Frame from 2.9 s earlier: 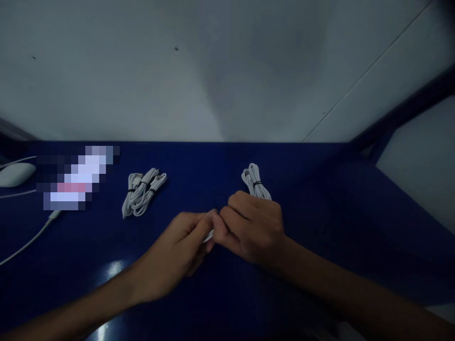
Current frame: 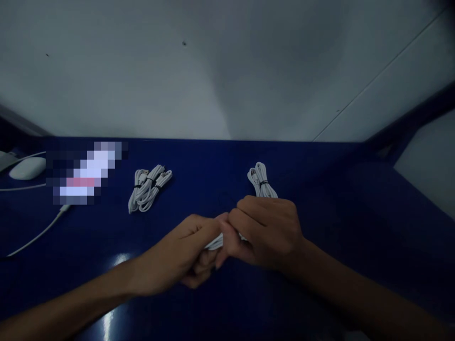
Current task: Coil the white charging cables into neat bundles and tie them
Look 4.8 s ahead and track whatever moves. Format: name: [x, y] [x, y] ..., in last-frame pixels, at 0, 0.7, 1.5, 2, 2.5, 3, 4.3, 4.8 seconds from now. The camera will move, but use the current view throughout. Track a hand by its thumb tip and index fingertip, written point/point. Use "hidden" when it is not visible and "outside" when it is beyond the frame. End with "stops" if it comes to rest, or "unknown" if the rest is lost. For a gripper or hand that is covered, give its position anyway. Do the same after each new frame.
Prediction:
white charging cable: [216, 242] [221, 230] [224, 228] [227, 225] [223, 216] [225, 219] [227, 239] [227, 264]
left hand: [235, 228]/[218, 266] [227, 216]/[207, 252] [222, 216]/[225, 253] [224, 213]/[218, 254] [223, 209]/[216, 246] [224, 208]/[226, 246] [249, 240]/[227, 270] [242, 244]/[229, 287]
right hand: [225, 215]/[232, 231] [224, 211]/[233, 230] [229, 212]/[227, 227] [233, 200]/[227, 220] [223, 217]/[219, 212] [228, 212]/[216, 209] [222, 227]/[241, 244] [231, 229]/[251, 256]

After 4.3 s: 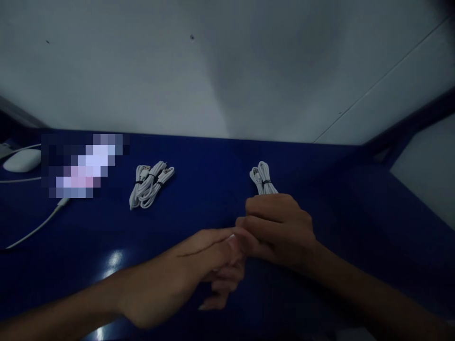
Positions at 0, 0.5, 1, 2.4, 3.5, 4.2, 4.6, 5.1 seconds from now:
white charging cable: [233, 237] [234, 261] [238, 232] [230, 223] [216, 178] [246, 236] [240, 225] [236, 213]
left hand: [257, 238]/[234, 268] [250, 242]/[236, 285] [244, 235]/[234, 270] [235, 226]/[224, 248] [214, 189]/[204, 210] [232, 239]/[229, 243] [225, 227]/[224, 232] [222, 222]/[226, 228]
right hand: [229, 224]/[246, 242] [239, 227]/[255, 254] unknown

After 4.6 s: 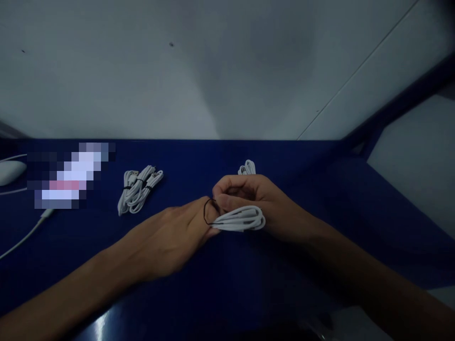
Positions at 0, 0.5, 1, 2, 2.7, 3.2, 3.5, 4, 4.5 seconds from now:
white charging cable: [229, 222] [224, 210] [214, 195] [214, 191] [214, 191] [209, 187] [210, 187] [209, 188] [211, 193]
black twist tie: [206, 207] [208, 206] [200, 206] [206, 196] [208, 193] [206, 189] [206, 191] [206, 192] [207, 196]
left hand: [213, 225]/[214, 230] [211, 220]/[215, 226] [204, 204]/[208, 218] [199, 204]/[198, 216] [200, 206]/[199, 218] [205, 200]/[200, 216] [203, 202]/[198, 218] [207, 201]/[213, 193] [208, 205]/[215, 190]
right hand: [214, 205]/[218, 211] [213, 206]/[218, 211] [213, 208]/[211, 211] [200, 210]/[210, 209] [202, 205]/[211, 209] [210, 202]/[212, 208] [212, 194]/[213, 209] [212, 192]/[220, 204] [213, 198]/[221, 209]

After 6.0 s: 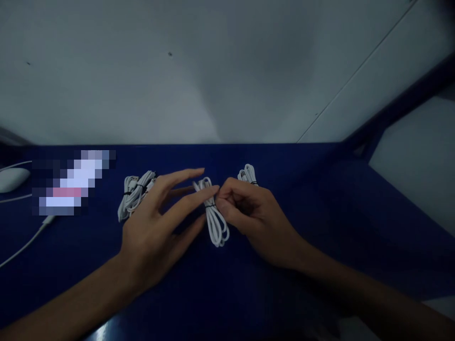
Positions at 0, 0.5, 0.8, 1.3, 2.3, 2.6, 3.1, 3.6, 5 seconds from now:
white charging cable: [213, 210] [210, 203] [211, 202] [207, 200] [210, 197] [211, 193] [207, 194] [204, 189] [204, 190]
left hand: [199, 208]/[215, 188] [211, 205]/[209, 196] [204, 203]/[205, 179] [206, 210]/[212, 204] [212, 208]/[216, 199] [207, 208]/[211, 194] [210, 207]/[208, 198] [208, 200]/[205, 194] [218, 218]/[210, 197]
right hand: [216, 205]/[225, 219] [215, 202]/[224, 218] [216, 200]/[224, 216] [215, 197]/[222, 216] [218, 189]/[223, 217] [215, 192]/[222, 214] [215, 204]/[221, 215] [213, 207]/[217, 204] [213, 214]/[217, 213]

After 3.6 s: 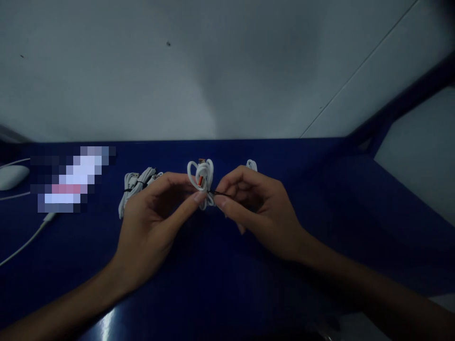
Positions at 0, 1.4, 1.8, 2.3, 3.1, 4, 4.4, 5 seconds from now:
white charging cable: [203, 184] [204, 184] [203, 184] [205, 188] [207, 195] [209, 202] [207, 196] [208, 194]
black twist tie: [212, 193] [208, 203] [211, 200] [210, 200] [209, 198] [211, 203] [209, 197] [210, 195]
left hand: [208, 195]/[205, 189] [218, 213]/[210, 191] [210, 204]/[208, 191] [212, 199]/[211, 197] [208, 194]/[210, 200] [213, 205]/[207, 210] [207, 201]/[210, 205] [204, 194]/[217, 186]
right hand: [213, 203]/[217, 199] [213, 209]/[217, 208] [212, 207]/[218, 206] [213, 210]/[218, 211] [211, 209]/[215, 210] [214, 201]/[217, 206] [210, 205]/[216, 202] [212, 202]/[215, 198]

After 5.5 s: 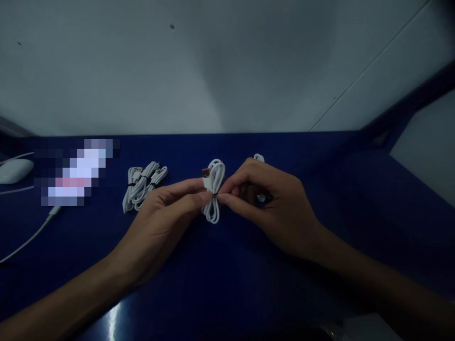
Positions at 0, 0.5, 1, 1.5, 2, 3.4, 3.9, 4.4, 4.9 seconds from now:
left hand: [213, 192]/[224, 181] [212, 187]/[225, 180] [213, 189]/[228, 184] [213, 188]/[228, 178] [213, 189]/[226, 179] [212, 188]/[218, 171] [213, 187]/[219, 172] [218, 194]/[216, 180] [219, 202]/[216, 176]

